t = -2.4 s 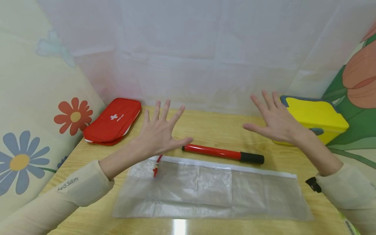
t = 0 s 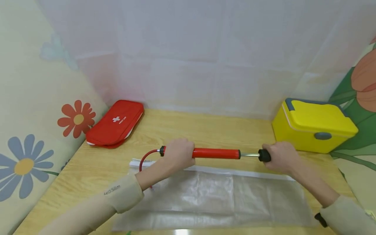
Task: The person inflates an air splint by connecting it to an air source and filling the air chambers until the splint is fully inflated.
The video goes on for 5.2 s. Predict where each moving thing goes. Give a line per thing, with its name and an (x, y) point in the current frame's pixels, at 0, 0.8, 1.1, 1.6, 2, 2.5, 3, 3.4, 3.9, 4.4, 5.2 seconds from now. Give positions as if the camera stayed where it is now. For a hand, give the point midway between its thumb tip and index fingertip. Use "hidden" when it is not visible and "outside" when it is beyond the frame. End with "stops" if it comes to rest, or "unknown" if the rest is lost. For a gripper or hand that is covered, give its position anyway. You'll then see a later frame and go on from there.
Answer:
red hand air pump: (211, 153) (204, 151) (206, 154) (210, 152) (206, 151) (202, 154) (213, 153) (207, 146) (208, 145) (210, 142) (210, 141)
left hand: (177, 155) (168, 154) (173, 155) (182, 153) (170, 153) (169, 157) (183, 154) (171, 150) (174, 148) (180, 143) (174, 143)
right hand: (251, 157) (249, 155) (238, 159) (224, 157) (236, 153) (239, 159) (229, 157) (242, 151) (240, 148) (230, 148) (256, 145)

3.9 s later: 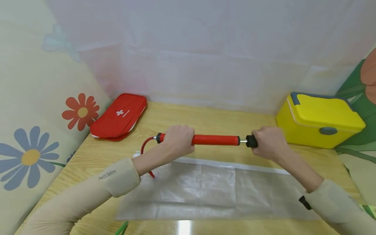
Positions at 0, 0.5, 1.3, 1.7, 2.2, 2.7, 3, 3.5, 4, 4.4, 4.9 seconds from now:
red hand air pump: (211, 140) (213, 136) (213, 135) (212, 139) (208, 138) (206, 145) (207, 150) (210, 155) (209, 163) (210, 160) (210, 152)
left hand: (178, 142) (183, 137) (178, 137) (181, 141) (171, 140) (171, 145) (177, 150) (174, 153) (176, 161) (182, 160) (174, 152)
right hand: (243, 143) (234, 142) (260, 140) (237, 143) (245, 142) (252, 150) (238, 154) (244, 158) (255, 165) (233, 160) (242, 154)

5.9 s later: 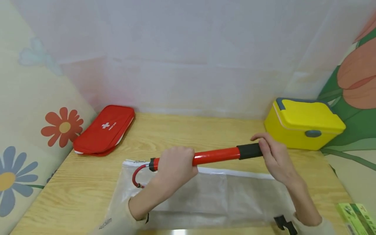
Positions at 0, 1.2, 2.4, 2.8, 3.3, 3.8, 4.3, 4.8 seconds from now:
red hand air pump: (207, 157) (205, 166) (206, 169) (204, 167) (206, 170) (201, 167) (205, 166) (204, 165)
left hand: (177, 162) (174, 167) (173, 168) (161, 168) (174, 170) (164, 167) (169, 168) (174, 167)
right hand: (243, 140) (238, 163) (236, 166) (261, 165) (237, 159) (231, 169) (239, 167) (221, 163)

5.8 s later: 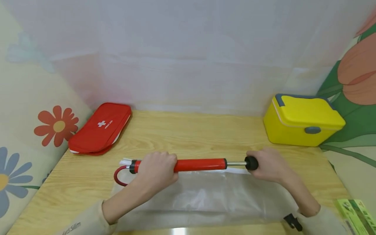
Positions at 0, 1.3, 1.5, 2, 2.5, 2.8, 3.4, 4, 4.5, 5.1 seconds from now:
red hand air pump: (194, 164) (194, 170) (194, 171) (194, 167) (189, 163) (196, 157) (188, 155) (197, 161) (193, 158) (199, 164)
left hand: (160, 168) (159, 172) (161, 174) (158, 170) (155, 167) (168, 163) (151, 159) (166, 166) (158, 164) (164, 167)
right hand: (237, 165) (237, 169) (228, 171) (226, 164) (233, 161) (219, 159) (248, 149) (223, 164) (252, 161) (232, 166)

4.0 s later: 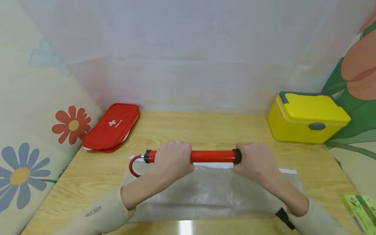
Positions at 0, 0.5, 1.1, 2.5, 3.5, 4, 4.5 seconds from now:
red hand air pump: (203, 156) (200, 153) (205, 159) (200, 163) (192, 160) (206, 162) (205, 155)
left hand: (174, 161) (166, 159) (172, 162) (166, 166) unknown
right hand: (229, 159) (257, 155) (237, 160) (258, 157) (250, 158) (241, 156) (228, 154)

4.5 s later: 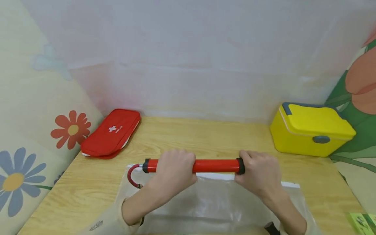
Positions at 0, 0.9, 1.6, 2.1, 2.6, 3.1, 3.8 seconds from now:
red hand air pump: (206, 166) (203, 169) (203, 169) (198, 165) (205, 165) (194, 170) (206, 177)
left hand: (179, 168) (171, 171) (167, 169) (167, 165) (178, 166) (160, 171) (181, 177)
right hand: (230, 165) (249, 165) (245, 167) (242, 170) (229, 170) (260, 170) (234, 174)

